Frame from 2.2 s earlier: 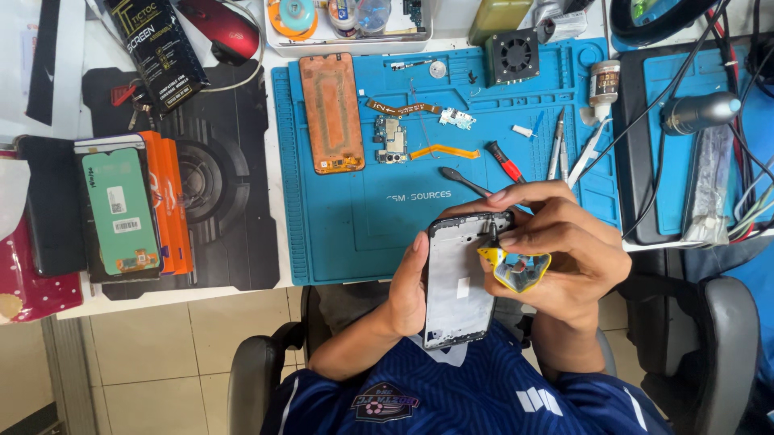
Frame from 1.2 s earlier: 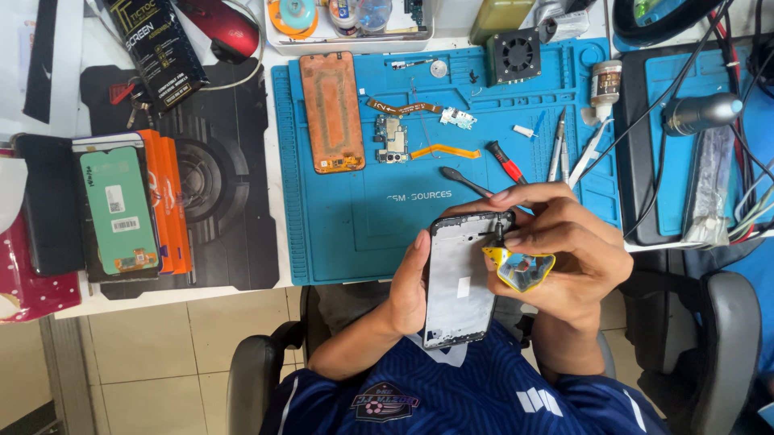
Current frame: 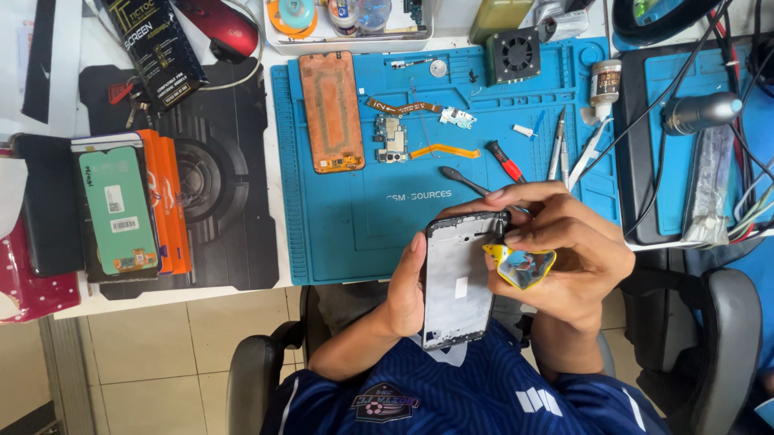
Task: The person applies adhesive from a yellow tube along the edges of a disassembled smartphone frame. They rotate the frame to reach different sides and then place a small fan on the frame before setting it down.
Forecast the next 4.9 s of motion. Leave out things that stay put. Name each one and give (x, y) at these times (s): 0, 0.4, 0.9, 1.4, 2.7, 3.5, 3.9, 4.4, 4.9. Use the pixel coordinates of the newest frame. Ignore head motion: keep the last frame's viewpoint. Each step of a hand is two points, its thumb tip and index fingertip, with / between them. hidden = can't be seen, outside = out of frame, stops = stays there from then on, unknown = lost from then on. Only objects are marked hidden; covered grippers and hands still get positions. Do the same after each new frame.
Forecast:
black and silver smartphone frame: (462, 280) (462, 280) (465, 279) (451, 262) (451, 285) (454, 284) (453, 272) (455, 233) (455, 216)
yellow adhesive tube: (518, 262) (521, 264) (514, 267) hidden (601, 187) (595, 192) (568, 226) (485, 248) (496, 248)
left hand: (419, 230)/(494, 206) (419, 225)/(497, 205) (421, 227)/(494, 201) (398, 204)/(439, 144) (394, 226)/(472, 201) (399, 219)/(476, 207) (395, 217)/(462, 178) (376, 212)/(437, 154) (382, 221)/(442, 146)
right hand: (482, 250)/(525, 243) (484, 253)/(527, 243) (477, 260)/(514, 242) (683, 229)/(717, 206) (612, 204)/(626, 175) (600, 207)/(625, 172) (553, 241)/(592, 213) (476, 283)/(485, 249) (498, 262)/(502, 222)

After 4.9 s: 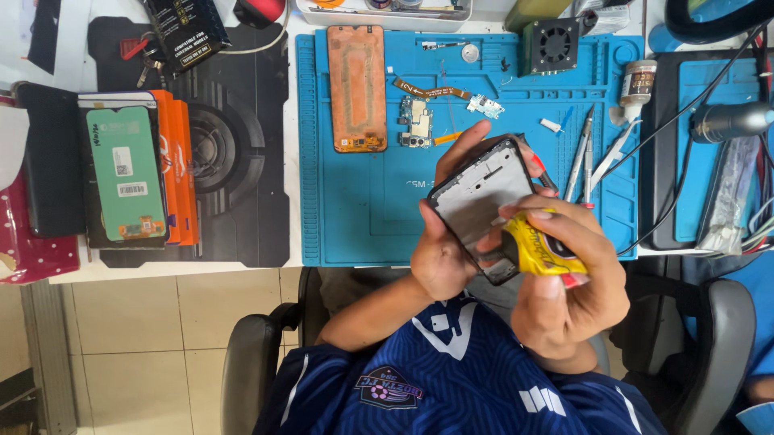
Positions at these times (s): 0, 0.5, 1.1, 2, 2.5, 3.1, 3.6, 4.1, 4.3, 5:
black and silver smartphone frame: (491, 208) (498, 218) (513, 244) (516, 234) stops
yellow adhesive tube: (538, 248) (531, 248) (533, 270) (529, 266) (531, 263) (534, 264) (532, 266) (530, 268) stops
left hand: (414, 207)/(481, 130) (423, 221)/(506, 148) (451, 256)/(547, 178) (457, 258)/(543, 174) (460, 257)/(547, 172) (460, 258)/(546, 173) (459, 257)/(545, 174) (458, 257)/(544, 175) (456, 256)/(545, 171) (458, 257)/(545, 178)
right hand: (541, 263)/(545, 220) (507, 239)/(537, 219) (501, 261)/(533, 236) (487, 247)/(526, 236) (486, 249)/(525, 237) (485, 253)/(528, 239) (477, 260)/(524, 241) (483, 258)/(523, 245) stops

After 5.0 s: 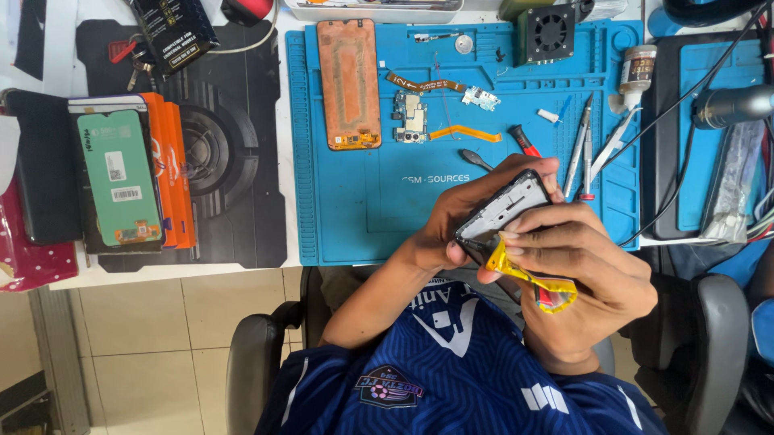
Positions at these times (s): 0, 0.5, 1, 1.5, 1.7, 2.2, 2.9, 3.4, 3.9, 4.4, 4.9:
black and silver smartphone frame: (513, 232) (512, 232) (505, 209) (500, 198) (494, 196) (502, 198) (466, 126) (454, 123) (452, 129) stops
yellow adhesive tube: (524, 272) (523, 271) (626, 277) (625, 198) (623, 174) (694, 159) (562, 279) (525, 262) (504, 253) stops
left hand: (452, 257)/(542, 173) (452, 256)/(540, 172) (443, 235)/(495, 108) (441, 265)/(427, 105) (361, 219)/(445, 120) (410, 174)/(483, 176) (365, 202)/(436, 69) (355, 204)/(422, 67) (349, 204)/(420, 73) (349, 206)/(418, 79) (359, 216)/(422, 80)
right hand: (481, 263)/(517, 245) (479, 260)/(514, 244) (571, 264)/(605, 248) (659, 196)/(619, 168) (660, 167)/(620, 140) (732, 170)/(719, 134) (522, 277)/(538, 237) (566, 305)/(516, 217) (498, 258)/(496, 216) (495, 251)/(493, 219) (477, 230)/(495, 224)

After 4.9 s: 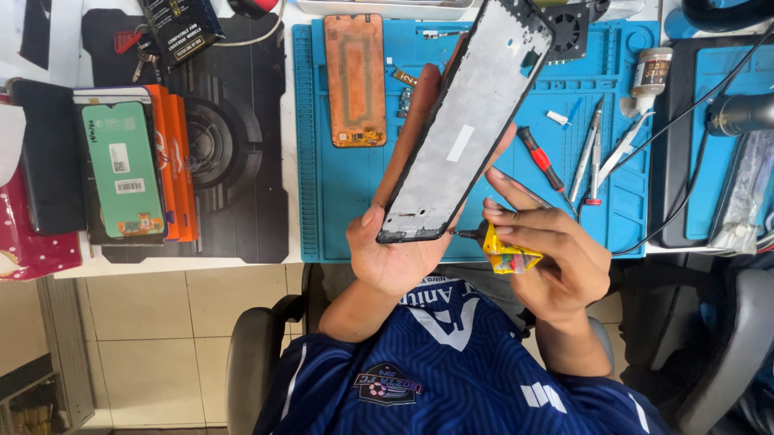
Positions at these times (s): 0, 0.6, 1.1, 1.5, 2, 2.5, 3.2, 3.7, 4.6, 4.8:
black and silver smartphone frame: (463, 129) (469, 130) (471, 131) (475, 132) (478, 133) (482, 134) (483, 136) stops
left hand: (364, 210)/(432, 74) (368, 212)/(436, 74) (375, 213)/(436, 71) (377, 215)/(445, 69) (381, 212)/(452, 77) (386, 214)/(457, 80) (391, 215)/(460, 83) (389, 215)/(462, 80) stops
right hand: (484, 229)/(502, 223) (498, 243)/(506, 231) (496, 249)/(507, 233) (496, 247)/(506, 235) (499, 252)/(504, 236) (495, 249)/(504, 236) (502, 246)/(506, 238) (496, 246)/(506, 234) (503, 241)/(511, 234) (506, 235)/(513, 232)

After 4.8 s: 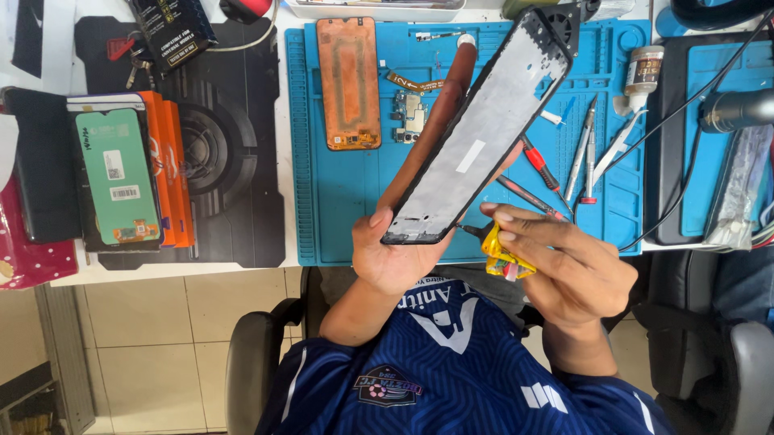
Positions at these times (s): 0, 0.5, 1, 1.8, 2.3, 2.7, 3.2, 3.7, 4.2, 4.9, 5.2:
black and silver smartphone frame: (475, 139) (477, 141) (479, 143) (481, 146) (482, 147) (481, 149) (485, 151) (486, 153) (485, 154) (488, 160) (490, 162)
yellow adhesive tube: (505, 250) (507, 250) (505, 252) (511, 252) (510, 252) (520, 245) (523, 244) (524, 245) (524, 243) (531, 242) (533, 242)
left hand: (378, 216)/(456, 82) (378, 212)/(463, 82) (378, 213)/(465, 86) (380, 213)/(469, 90) (380, 214)/(470, 94) (382, 214)/(473, 91) (384, 216)/(477, 94) (384, 216)/(478, 96) (386, 217)/(479, 100) (386, 218)/(482, 108) (387, 222)/(486, 111)
right hand: (500, 235)/(507, 231) (501, 244)/(510, 232) (509, 234)/(513, 230) (513, 234)/(514, 230) (521, 235)/(518, 228) (514, 232)/(520, 227) (527, 232)/(527, 225) (530, 228)/(532, 222) (537, 227)/(538, 219) (549, 220)/(545, 217) (548, 220)/(548, 216)

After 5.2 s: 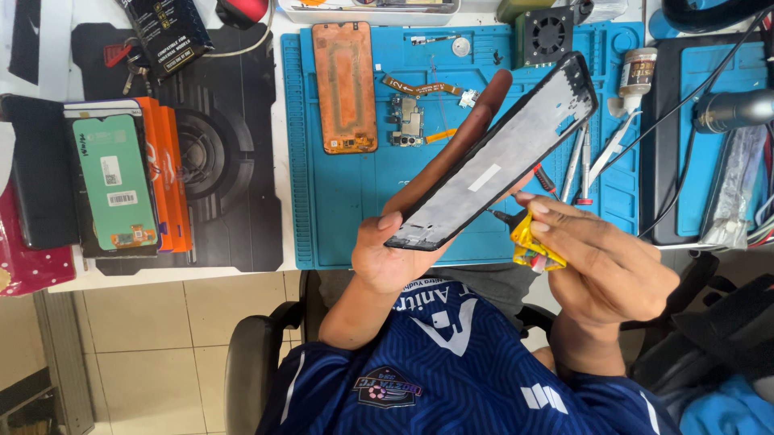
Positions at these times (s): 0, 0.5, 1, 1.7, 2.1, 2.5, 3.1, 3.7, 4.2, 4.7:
black and silver smartphone frame: (491, 162) (493, 168) (494, 170) (493, 172) (494, 173) (495, 173) (497, 175) (497, 176) stops
yellow adhesive tube: (533, 240) (546, 238) (554, 238) (554, 238) (553, 241) (562, 235) (570, 232) (574, 230) (581, 226) (586, 227)
left hand: (390, 222)/(486, 112) (389, 224)/(490, 118) (391, 225)/(493, 115) (391, 227)/(489, 116) (391, 227)/(491, 118) (391, 226)/(491, 123) stops
right hand: (548, 219)/(547, 215) (550, 216)/(551, 214) (561, 210)/(562, 210) (562, 216)/(562, 216) (567, 211)/(566, 212) (576, 212)/(572, 209) (588, 213)/(580, 207) (588, 213)/(584, 208) (595, 216)/(592, 205) (600, 224)/(595, 206)

